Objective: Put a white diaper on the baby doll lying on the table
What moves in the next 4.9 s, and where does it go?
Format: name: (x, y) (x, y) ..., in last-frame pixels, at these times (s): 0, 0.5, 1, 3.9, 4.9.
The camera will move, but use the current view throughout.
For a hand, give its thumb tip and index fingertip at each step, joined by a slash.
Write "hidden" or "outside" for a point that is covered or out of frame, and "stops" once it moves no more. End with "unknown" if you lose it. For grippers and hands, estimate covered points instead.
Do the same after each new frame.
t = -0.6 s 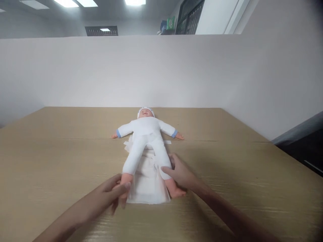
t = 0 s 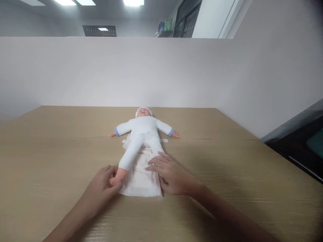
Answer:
white diaper with orange print: (143, 168) (144, 155) (145, 144) (144, 146) (145, 149)
right hand: (160, 178)/(146, 172) (157, 155)/(156, 157) (157, 144)/(154, 146) unknown

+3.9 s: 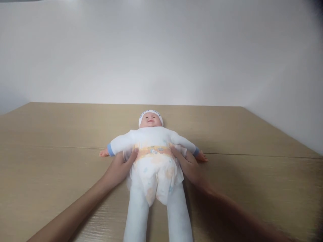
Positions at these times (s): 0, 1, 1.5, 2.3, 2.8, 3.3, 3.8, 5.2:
white diaper with orange print: (155, 171) (156, 179) (154, 180) (154, 178) (157, 178) (157, 178) (153, 174) (156, 180)
left hand: (138, 149)/(138, 155) (173, 163)/(175, 161) (181, 170)/(180, 170) (176, 171)/(177, 153) (170, 160)/(176, 142) (161, 150)/(170, 135) (125, 160)/(125, 156) (127, 159)/(124, 155)

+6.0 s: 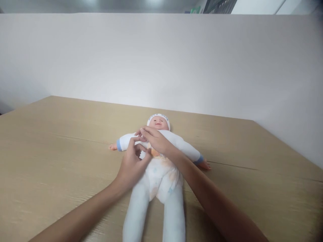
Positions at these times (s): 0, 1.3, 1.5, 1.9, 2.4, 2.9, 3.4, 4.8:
left hand: (150, 149)/(144, 141) (152, 151)/(152, 146) (151, 155)/(148, 148) (146, 155)/(144, 150) (141, 154)/(145, 155) (143, 156)/(149, 157) (138, 157)/(141, 148) (146, 197)/(146, 186)
right hand: (140, 129)/(137, 136) (145, 121)/(139, 137) (150, 124)/(147, 131) (151, 152)/(159, 159) (153, 153)/(159, 155) (154, 152)/(161, 155) (186, 161)/(185, 157) (176, 209)/(172, 202)

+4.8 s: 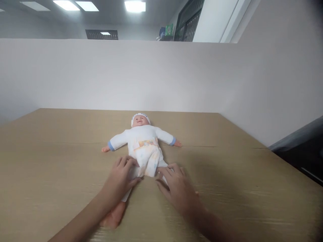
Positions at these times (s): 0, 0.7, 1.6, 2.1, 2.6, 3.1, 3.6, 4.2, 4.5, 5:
baby doll in white outfit: (144, 150) (141, 149) (142, 149) (141, 149) (140, 148) (140, 149) (137, 148) stops
white diaper with orange print: (146, 158) (143, 157) (144, 158) (144, 158) (143, 157) (142, 158) stops
left hand: (138, 177)/(137, 169) (134, 175)/(135, 170) (140, 171)/(134, 173) (141, 173)/(138, 167) (138, 171)/(137, 165) (140, 174)/(136, 168) (142, 172)/(136, 170) (142, 172)/(139, 170) (142, 174)/(140, 168) (141, 175)/(138, 170)
right hand: (160, 181)/(157, 177) (153, 175)/(153, 174) (156, 176)/(156, 179) (151, 178)/(154, 173) (153, 173)/(154, 172) (162, 170)/(156, 171) (157, 175)/(151, 166) (141, 179)/(142, 167) (141, 173)/(143, 162) (146, 170)/(147, 159)

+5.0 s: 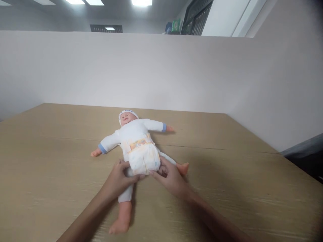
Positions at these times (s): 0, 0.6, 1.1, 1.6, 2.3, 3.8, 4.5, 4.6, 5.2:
left hand: (143, 175)/(140, 169) (140, 170)/(139, 162) (137, 167)/(138, 163) (138, 164)/(137, 164) (135, 159)/(136, 166) (140, 170)/(139, 172) (136, 164)/(129, 176) (136, 163)/(128, 176) (135, 161)/(125, 175)
right hand: (149, 170)/(149, 159) (150, 161)/(150, 161) (150, 161)/(146, 160) (150, 161)/(148, 161) (148, 157)/(147, 161) (149, 171)/(156, 174) (150, 167)/(149, 170) (150, 167)/(150, 172) (152, 159)/(157, 174)

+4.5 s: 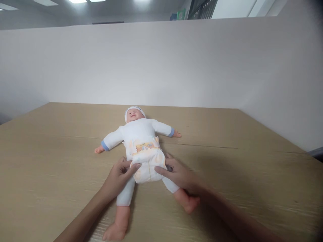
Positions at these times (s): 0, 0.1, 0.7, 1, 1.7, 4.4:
left hand: (139, 163)/(131, 176) (139, 163)/(130, 176) (137, 160)/(127, 176) (136, 157)/(128, 175) (139, 162)/(134, 177) (142, 184)/(142, 183)
right hand: (154, 167)/(153, 170) (153, 167)/(154, 172) (156, 159)/(161, 175) (156, 151)/(159, 170) (152, 165)/(152, 169) (154, 179)/(153, 175)

